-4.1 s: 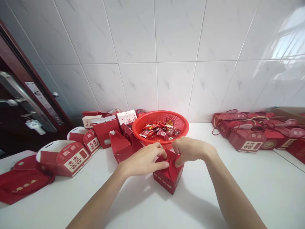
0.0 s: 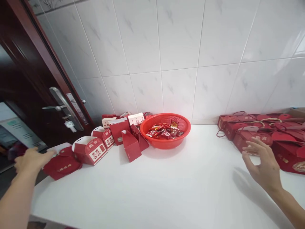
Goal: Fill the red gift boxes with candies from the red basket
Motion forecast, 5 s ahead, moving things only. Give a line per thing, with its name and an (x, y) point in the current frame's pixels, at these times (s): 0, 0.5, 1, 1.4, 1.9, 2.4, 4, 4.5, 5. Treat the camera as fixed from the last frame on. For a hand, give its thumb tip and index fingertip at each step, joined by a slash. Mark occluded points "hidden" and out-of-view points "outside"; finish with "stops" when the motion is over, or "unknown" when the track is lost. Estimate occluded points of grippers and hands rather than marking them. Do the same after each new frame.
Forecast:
red gift box with gold emblem and cord handle: (62, 162) (98, 161) (134, 160) (164, 159) (160, 166) (160, 167) (168, 162) stops
right hand: (243, 151)/(243, 142) (236, 153)/(234, 146) (200, 148)/(196, 138) (164, 153)/(161, 152) (165, 165)/(167, 170) (165, 176)/(164, 158) (176, 119)/(175, 118) (177, 119)/(176, 118) (179, 118)/(179, 117)

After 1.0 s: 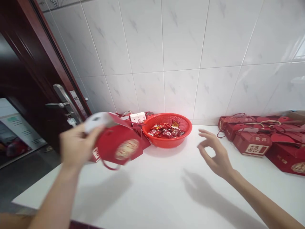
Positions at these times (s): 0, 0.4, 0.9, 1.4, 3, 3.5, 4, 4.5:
red gift box with gold emblem and cord handle: (137, 158) (167, 157) (163, 163) (162, 164) (170, 160) stops
handful of red and gold candy packets: hidden hidden hidden hidden hidden hidden (175, 132) (180, 115)
right hand: (202, 146)/(199, 136) (168, 150)/(165, 149) (169, 162)/(170, 167) (168, 172)/(166, 156) (178, 118)/(177, 117) (179, 118)/(178, 117) (181, 117)/(181, 116) (177, 114)/(178, 114)

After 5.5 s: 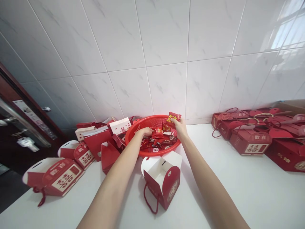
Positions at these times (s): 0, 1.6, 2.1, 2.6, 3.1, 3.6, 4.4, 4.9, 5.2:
red gift box with gold emblem and cord handle: (162, 181) (162, 181) (162, 181) (162, 181) (162, 181) (163, 184) (162, 190) (162, 192) (162, 194)
handful of red and gold candy packets: (174, 118) (170, 123) (170, 122) (171, 121) (173, 125) (167, 146) (160, 173) (156, 189) (157, 189)

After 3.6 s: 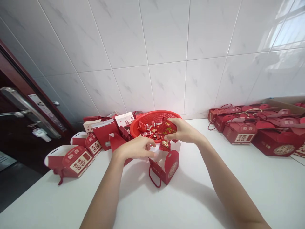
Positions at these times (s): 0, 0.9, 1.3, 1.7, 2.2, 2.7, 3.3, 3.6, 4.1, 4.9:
red gift box with gold emblem and cord handle: (164, 163) (163, 168) (163, 170) (163, 171) (167, 173) (168, 172) (167, 174) stops
handful of red and gold candy packets: (168, 132) (162, 154) (159, 167) (160, 167) (164, 170) (164, 170) hidden hidden hidden hidden
left hand: (157, 155)/(155, 152) (150, 166)/(151, 157) (150, 166)/(154, 155) (150, 166)/(153, 156) (157, 174)/(157, 155) (160, 171)/(154, 161) (164, 160)/(155, 160) (165, 161)/(157, 156) (162, 160)/(153, 159) (157, 167)/(158, 162)
right hand: (165, 137)/(170, 132) (162, 152)/(156, 144) (165, 161)/(159, 155) (164, 170)/(155, 163) (176, 162)/(167, 150) (174, 155)/(177, 152) (173, 165)/(177, 163) (174, 166)/(177, 164) (174, 172)/(179, 165) (179, 182)/(178, 164)

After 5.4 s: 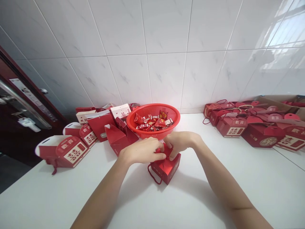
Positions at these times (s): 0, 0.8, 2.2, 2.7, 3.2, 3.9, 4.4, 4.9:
red gift box with gold emblem and cord handle: (165, 165) (166, 163) (247, 138) (249, 139) stops
red gift box with oval window: (116, 139) (116, 139) (116, 139) (116, 139) (113, 144) (115, 143) (103, 148) (123, 144)
left hand: (164, 153)/(158, 159) (170, 156)/(162, 156) unknown
right hand: (171, 166)/(172, 152) (161, 179)/(163, 153) (239, 129)/(247, 120) (224, 133)/(228, 125) (221, 135)/(221, 129) (208, 141)/(206, 135) (202, 145)/(199, 140) (197, 146)/(194, 142)

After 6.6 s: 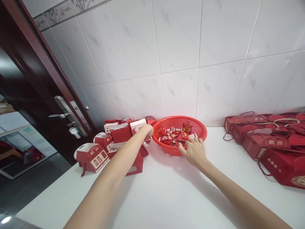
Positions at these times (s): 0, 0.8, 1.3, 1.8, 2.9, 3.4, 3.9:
small bunch of red wrapped candies: hidden hidden hidden hidden (174, 131) (182, 132) (179, 132)
right hand: (180, 142)/(185, 148) (184, 141)/(189, 150) (178, 144)/(181, 153) (176, 148)/(178, 154) (174, 132)/(176, 129) (182, 134)/(180, 132) (181, 134)/(180, 131)

